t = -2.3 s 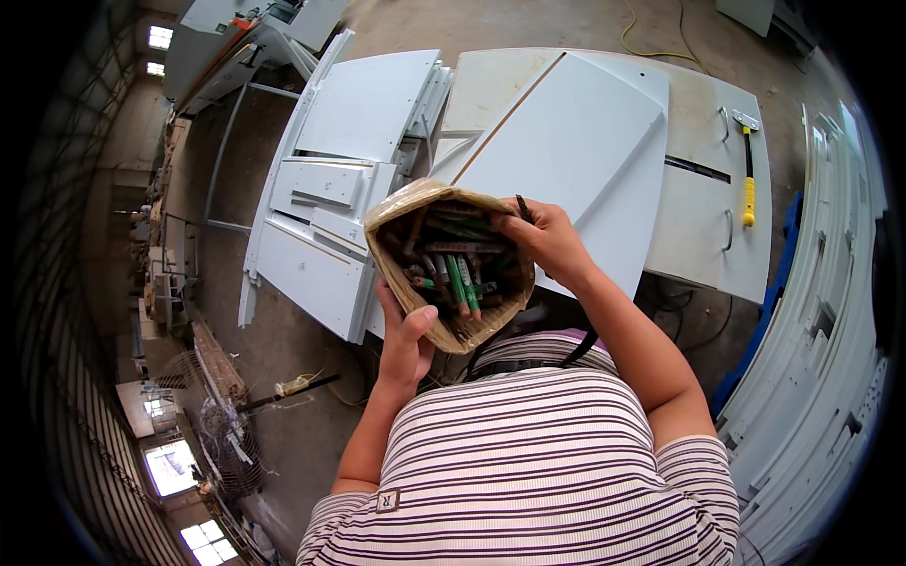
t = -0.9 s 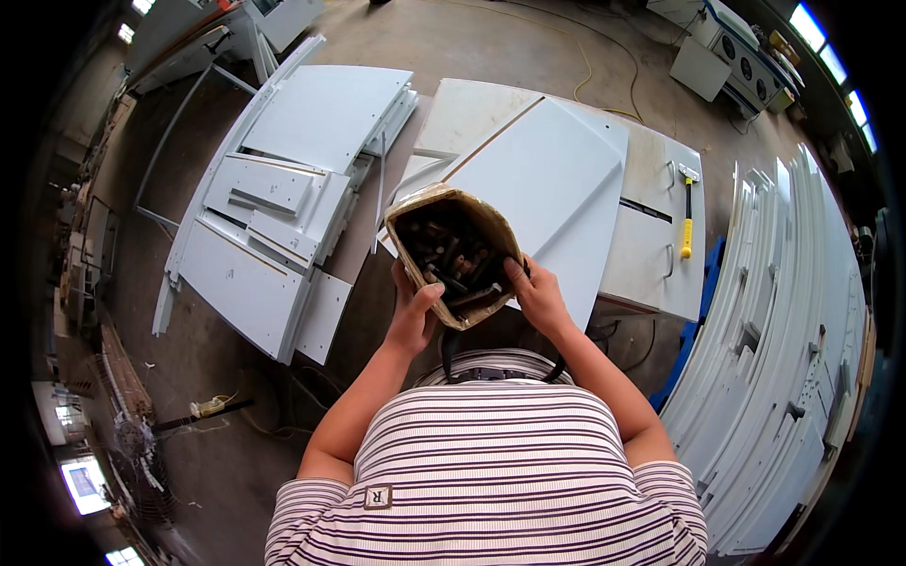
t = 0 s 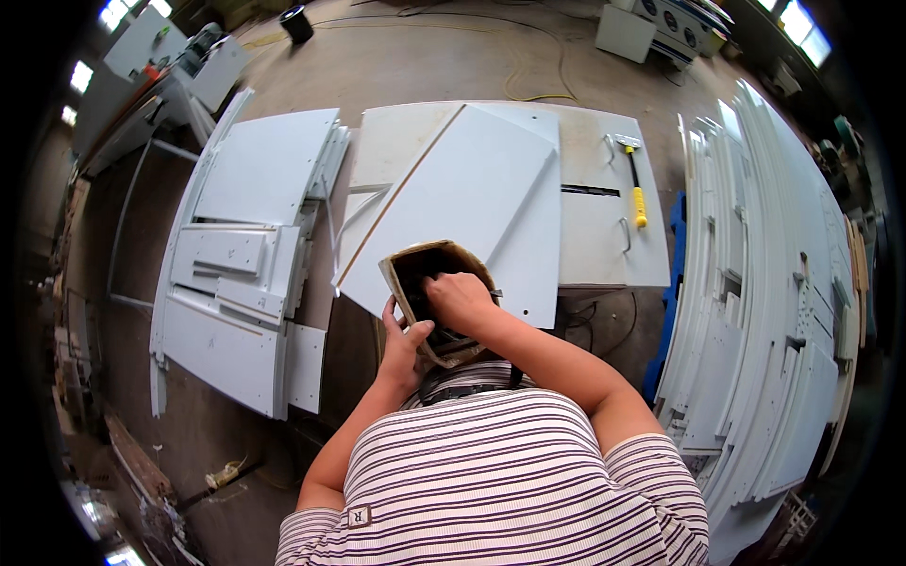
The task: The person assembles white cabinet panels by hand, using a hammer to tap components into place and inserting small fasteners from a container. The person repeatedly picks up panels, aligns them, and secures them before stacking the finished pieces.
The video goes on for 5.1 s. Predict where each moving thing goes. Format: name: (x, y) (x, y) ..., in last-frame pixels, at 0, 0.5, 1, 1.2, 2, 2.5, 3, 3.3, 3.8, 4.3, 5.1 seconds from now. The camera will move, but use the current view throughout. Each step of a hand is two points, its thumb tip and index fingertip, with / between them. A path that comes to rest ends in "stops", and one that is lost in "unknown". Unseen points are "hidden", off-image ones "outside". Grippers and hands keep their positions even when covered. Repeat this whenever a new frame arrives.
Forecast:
taped cardboard box of crayons: (436, 290) (430, 223) stops
thin black scraping tool: (495, 293) (538, 270) (446, 315) (438, 318) (404, 332) (453, 334) hidden hidden hidden (336, 368) (324, 369)
green-wrapped white wax crayon: hidden (493, 256) (392, 311) (387, 320) (391, 333) (405, 342) (408, 349) (399, 349) (345, 361) (308, 368) (306, 380)
left hand: (427, 323)/(402, 297) (423, 240)/(410, 227) (388, 318)/(389, 303) (387, 330)/(383, 310) (392, 339)/(389, 324) (399, 348)/(404, 336) (395, 352)/(405, 338) (389, 354)/(397, 340) (348, 363)/(343, 354) (307, 369)/(309, 361) (298, 383)/(317, 385)
right hand: (440, 299)/(437, 292) (504, 261)/(504, 251) (434, 313)/(423, 316) (412, 321)/(406, 330) (408, 335)/(401, 334) (416, 346)/(410, 345) (416, 350)/(411, 349) (408, 350)/(407, 353) (361, 363)/(360, 357) (339, 374)/(341, 369) (317, 379)/(315, 374)

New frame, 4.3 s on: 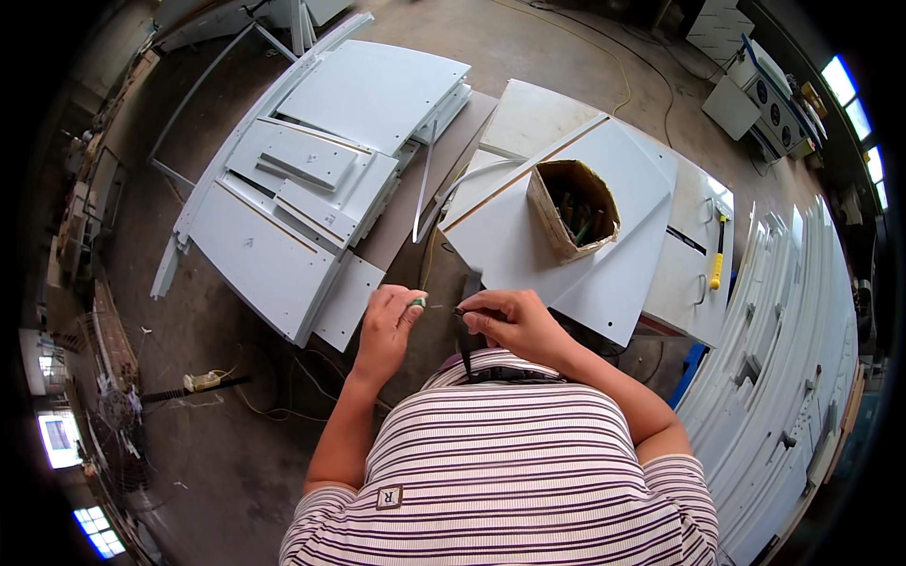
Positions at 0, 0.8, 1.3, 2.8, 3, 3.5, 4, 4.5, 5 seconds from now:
thin black scraping tool: (464, 313) (461, 310) (470, 309) hidden hidden hidden (684, 218) stops
green-wrapped white wax crayon: (418, 303) (425, 315) (438, 311) hidden hidden hidden hidden hidden hidden
left hand: (419, 304)/(419, 296) (422, 315)/(429, 324) (436, 308)/(433, 328) (554, 223)/(551, 212) stops
right hand: (470, 320)/(467, 316) (450, 319)/(444, 311) (457, 316)/(453, 315) (659, 208)/(656, 209) (658, 208)/(656, 209) (668, 207)/(667, 209) (660, 207)/(660, 208) stops

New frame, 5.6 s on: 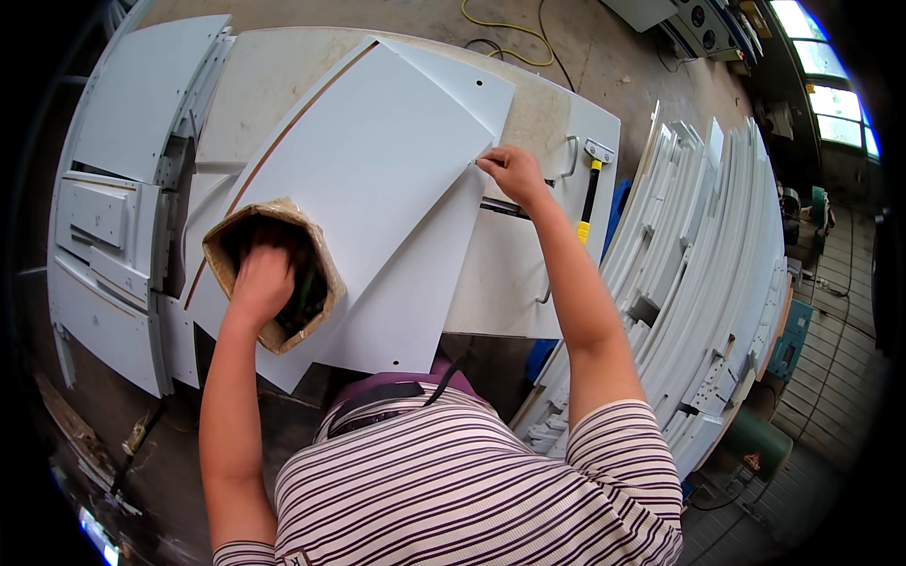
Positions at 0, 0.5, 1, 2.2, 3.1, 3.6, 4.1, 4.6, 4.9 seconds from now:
thin black scraping tool: (524, 174) (529, 164) (530, 155) (527, 153) (535, 149) (537, 140) (526, 144) (532, 138) (514, 135)
right hand: (483, 165)/(483, 161) (482, 161)/(483, 157) (478, 163)/(482, 162) (479, 163)/(480, 163) (488, 157)/(490, 158) (485, 156)/(490, 153) (479, 158)/(484, 154) (487, 151)/(490, 147) (492, 131)/(507, 146)

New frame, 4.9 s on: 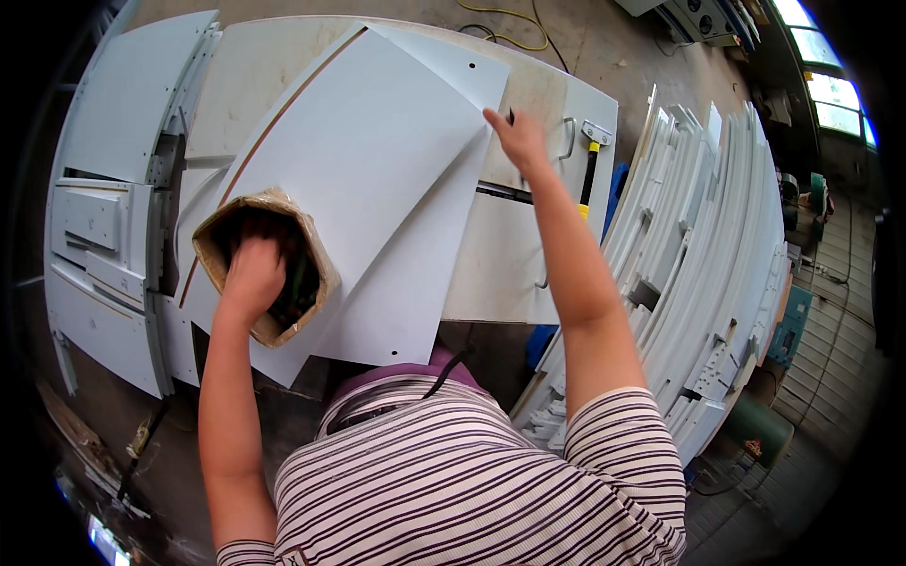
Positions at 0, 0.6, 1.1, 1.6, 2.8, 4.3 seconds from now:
taped cardboard box of crayons: (269, 265) (269, 265) (269, 265) (277, 256) (186, 341) (160, 253)
thin black scraping tool: (511, 117) (491, 141) (486, 215) hidden hidden hidden
white panel with brown groove: (343, 167) (343, 167) (343, 167) (343, 167) (343, 167) (362, 202)
white panel with corner holes: (415, 255) (415, 255) (415, 255) (415, 255) (416, 264) (444, 259)
left hand: (286, 246)/(283, 231) (280, 246)/(279, 229) (229, 273)/(203, 255) (254, 299)/(251, 288) (193, 383)/(185, 368) (233, 282)/(221, 258)
right hand: (488, 114)/(503, 128) (466, 138)/(476, 154) (537, 160)/(504, 166) (284, 290)/(290, 246) (372, 331)/(379, 325) (363, 319)/(380, 326)

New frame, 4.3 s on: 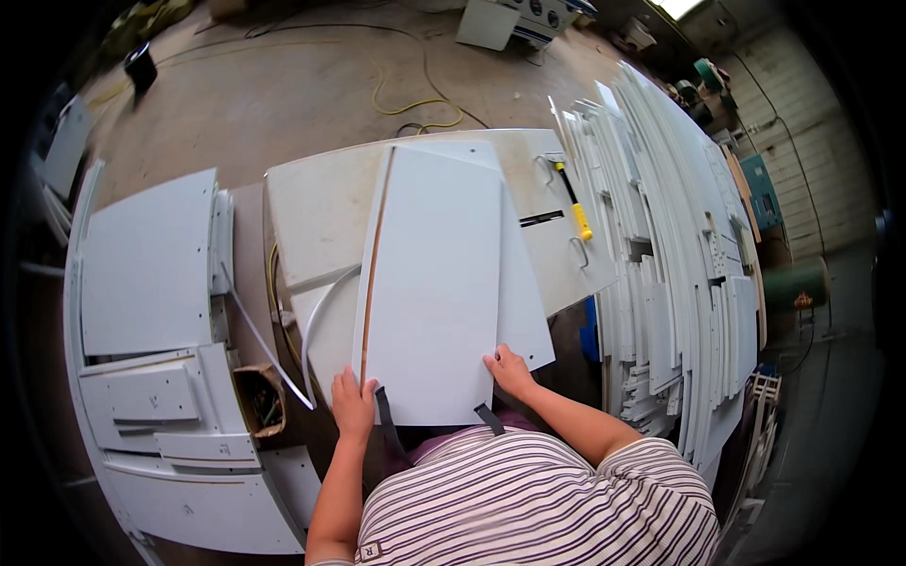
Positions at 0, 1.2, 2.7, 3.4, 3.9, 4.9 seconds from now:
white panel with brown groove: (435, 283) (505, 249) (522, 242) (522, 242) (522, 242) (503, 244)
white panel with corner holes: (521, 283) (531, 248) hidden hidden hidden hidden
white plastic packing strap: (314, 311) (314, 311) (614, 182) (541, 158) (517, 202) (524, 221)
left hand: (372, 381)/(351, 367) (483, 323)/(474, 316) (559, 217)/(555, 184) (668, 125)/(617, 56) (684, 190)/(647, 141) (463, 298)/(446, 293)
right hand: (488, 357)/(501, 358) (579, 307)/(573, 318) (609, 192)/(608, 193) (607, 188)/(602, 189) (557, 209)/(553, 206) (576, 302)/(565, 316)

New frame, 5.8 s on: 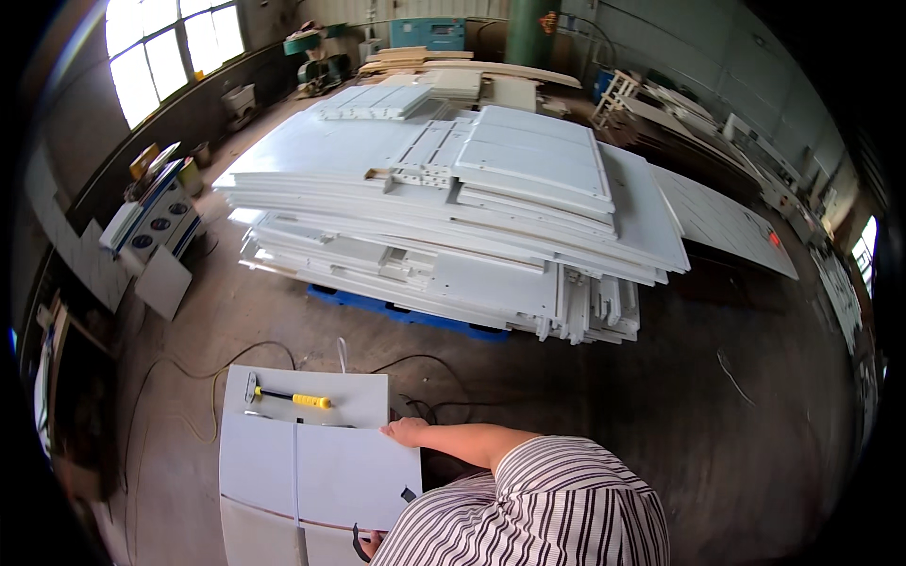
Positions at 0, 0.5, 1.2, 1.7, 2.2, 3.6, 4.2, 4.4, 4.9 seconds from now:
white panel with brown groove: (314, 470) (314, 472) (314, 485) (338, 383) (435, 191) (435, 135) (439, 123) stops
white plastic packing strap: (296, 470) (296, 470) (286, 483) (309, 375) (422, 177) (444, 120) (448, 109) stops
left hand: (378, 528)/(373, 535) (370, 526)/(366, 532) (314, 540)/(326, 521) (317, 456)/(333, 443) (369, 230)/(380, 251) (389, 167)/(377, 161) (440, 182)/(449, 162) (439, 179)/(447, 160) (452, 344)/(442, 315)
right hand: (381, 429)/(393, 433) (378, 426)/(394, 430) (375, 462)/(399, 454) (439, 389)/(445, 383) (505, 262)/(494, 261) (497, 189)/(510, 173) (499, 194)/(509, 174) (499, 191)/(508, 173) (576, 94)/(570, 103)

